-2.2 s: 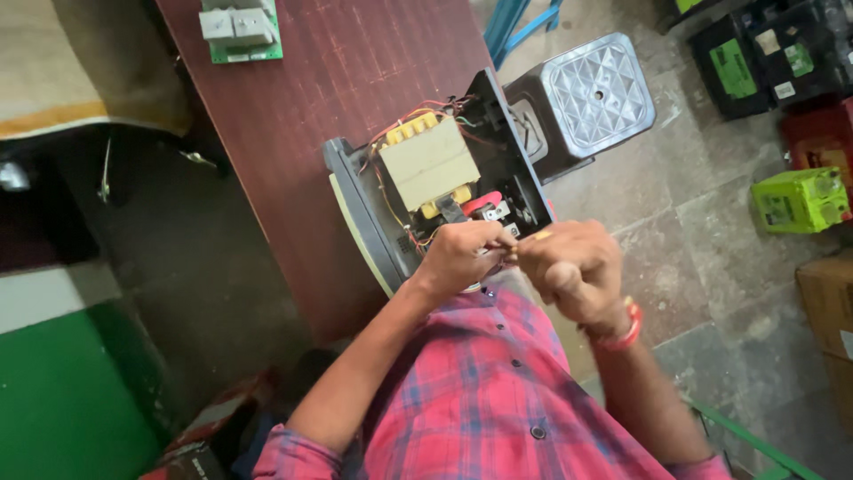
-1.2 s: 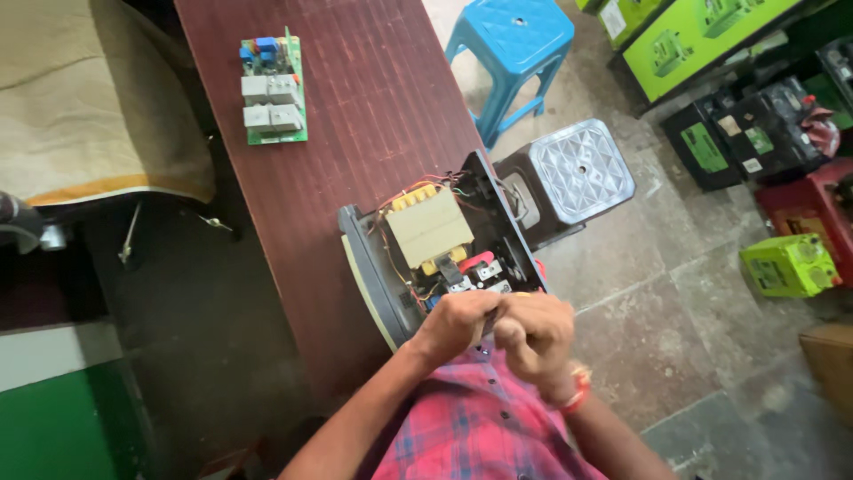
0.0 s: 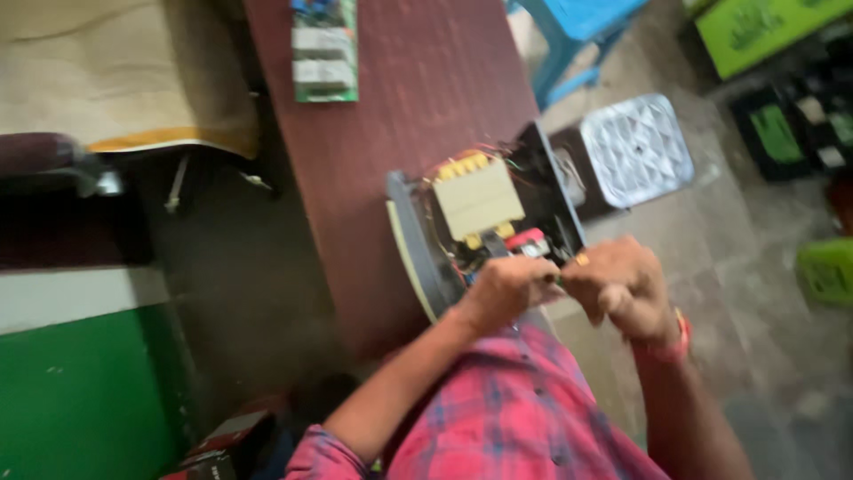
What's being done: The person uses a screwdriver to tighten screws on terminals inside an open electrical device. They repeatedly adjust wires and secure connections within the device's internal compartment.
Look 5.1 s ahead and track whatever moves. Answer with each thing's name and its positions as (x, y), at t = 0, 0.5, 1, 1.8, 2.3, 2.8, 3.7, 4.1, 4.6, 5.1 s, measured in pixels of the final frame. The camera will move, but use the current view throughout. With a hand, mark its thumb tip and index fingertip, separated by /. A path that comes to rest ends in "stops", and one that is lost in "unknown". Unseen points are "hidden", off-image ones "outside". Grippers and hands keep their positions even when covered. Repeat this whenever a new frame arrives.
green-handled screwdriver: (560, 279) (562, 280) (560, 282) (557, 284) (570, 290) (562, 300) (574, 300) (559, 294) (565, 285) (564, 282)
left hand: (556, 295)/(550, 279) (552, 289)/(551, 278) (530, 286)/(538, 285) (550, 299)/(540, 280) (547, 303)/(544, 291) (538, 296)/(538, 291) (522, 290)/(521, 288) (520, 288)/(525, 282) stops
right hand: (613, 301)/(604, 320) (578, 268)/(573, 272) (536, 284)/(543, 297) (563, 295)/(592, 291) (571, 342)/(557, 285) (600, 337)/(554, 298) (539, 296)/(552, 284) (544, 292)/(544, 278) (547, 288)/(554, 273) (538, 288)/(546, 276)

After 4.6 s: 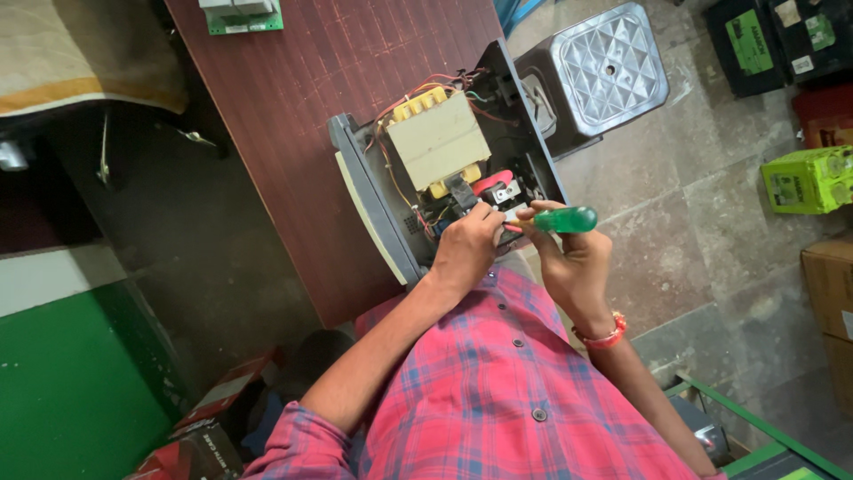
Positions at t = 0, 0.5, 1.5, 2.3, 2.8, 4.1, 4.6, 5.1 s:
green-handled screwdriver: (544, 221) (543, 218) (552, 221) (560, 219) (543, 239) (534, 223) (589, 215) (525, 229)
thick red wire with ring terminal: (514, 229) (514, 229) (514, 229) (514, 229) (514, 229) (514, 229) (514, 229) (551, 223)
right hand: (526, 227)/(531, 209) (516, 228)/(523, 213) (520, 220)/(528, 209) (529, 222)/(530, 200) (521, 234)/(515, 213) (515, 228)/(520, 213) (558, 221)/(557, 209) (513, 230)/(519, 223)

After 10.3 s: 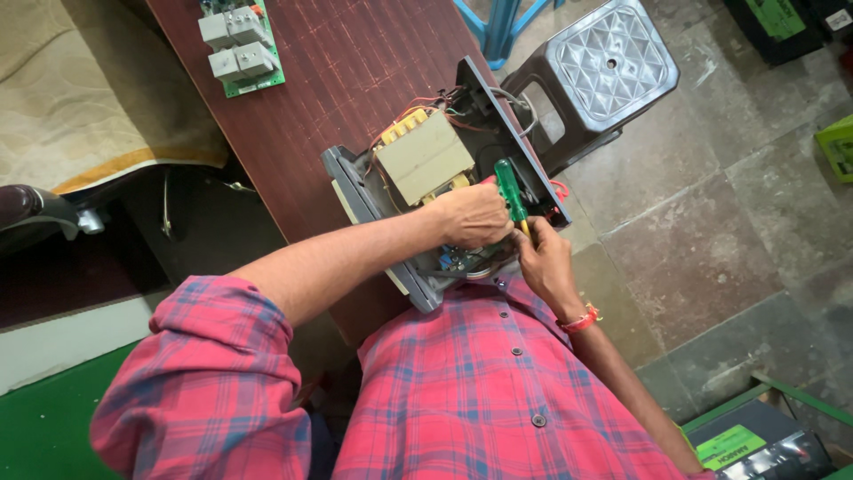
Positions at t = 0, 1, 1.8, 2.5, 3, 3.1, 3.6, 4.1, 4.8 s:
green-handled screwdriver: (518, 213) (543, 227) (516, 236) (506, 237) (489, 246) (497, 250) (492, 235) (503, 240) (478, 232)
left hand: (495, 230)/(484, 223) (479, 228)/(482, 219) (485, 230)/(483, 220) (479, 227)/(479, 223) (487, 232)/(485, 226) (482, 226)/(487, 227) stops
right hand: (514, 231)/(519, 226) (512, 221)/(518, 216) (481, 233)/(500, 225) (471, 238)/(489, 229) (472, 245)/(473, 232) (487, 245)/(471, 235) (474, 233)/(479, 219) (478, 236)/(482, 225) (500, 240)/(535, 210)

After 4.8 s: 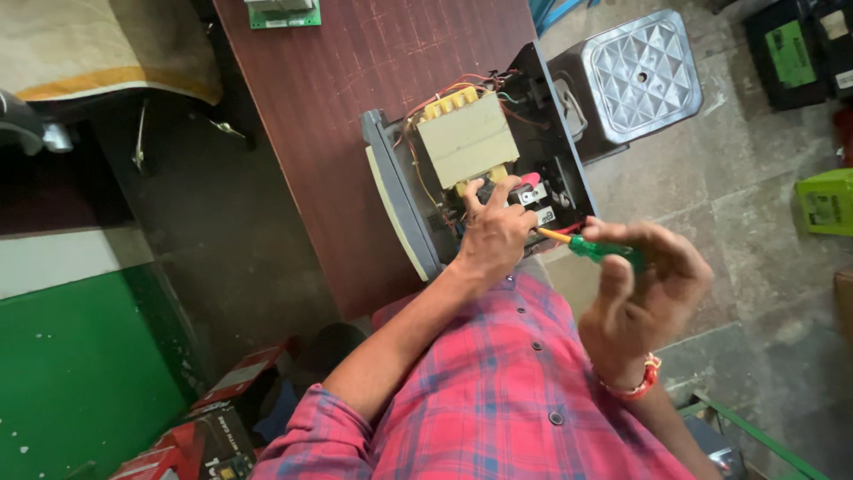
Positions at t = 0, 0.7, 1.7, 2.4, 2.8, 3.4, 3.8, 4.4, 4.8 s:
green-handled screwdriver: (581, 245) (563, 238) hidden (569, 232) (563, 248) (565, 239) (575, 233) (580, 218) (628, 231)
right hand: (612, 260)/(651, 235) (623, 247)/(588, 248) (571, 267)/(565, 239) (574, 257)/(586, 224) (555, 272)/(560, 245) (545, 240)/(550, 224) (547, 232)/(551, 210) (545, 225)/(551, 208) (585, 227)/(589, 207)

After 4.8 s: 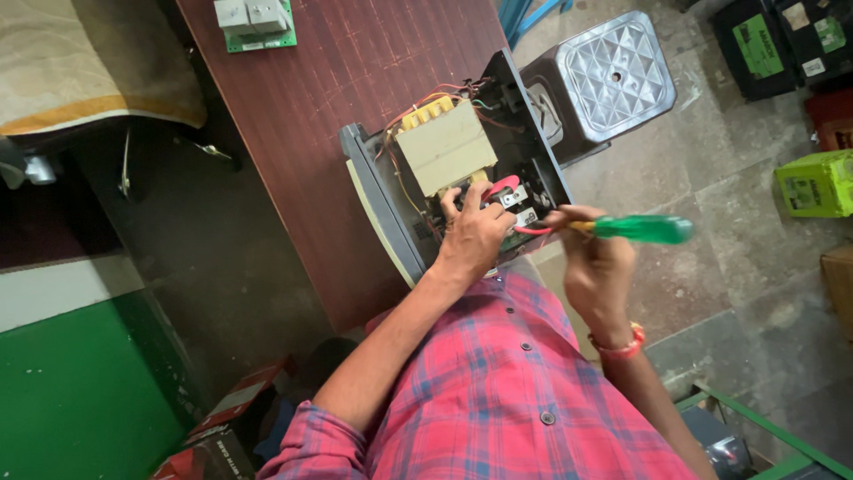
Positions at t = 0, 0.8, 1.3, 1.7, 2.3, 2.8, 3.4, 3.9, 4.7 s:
green-handled screwdriver: (602, 228) (543, 223) (555, 235) (559, 241) (632, 280) (727, 208) (658, 154) (629, 158) (582, 176)
thick red wire with ring terminal: (534, 231) (533, 228) (548, 243) (559, 233) (565, 220) stops
left hand: (502, 226)/(510, 222) (515, 225)/(522, 218) (452, 165)/(453, 154) (398, 46)/(406, 37) (410, 56)/(409, 35) (439, 107)/(438, 107) (514, 187)/(501, 200) (501, 207)/(501, 191) (481, 212)/(479, 197)
right hand: (563, 228)/(563, 208) (531, 234)/(537, 241) (547, 246)/(550, 244) (557, 250)/(564, 230) (614, 279)/(620, 268) (695, 218)/(680, 213) (639, 171)/(710, 86) (613, 165)/(692, 114) (561, 179)/(619, 151)

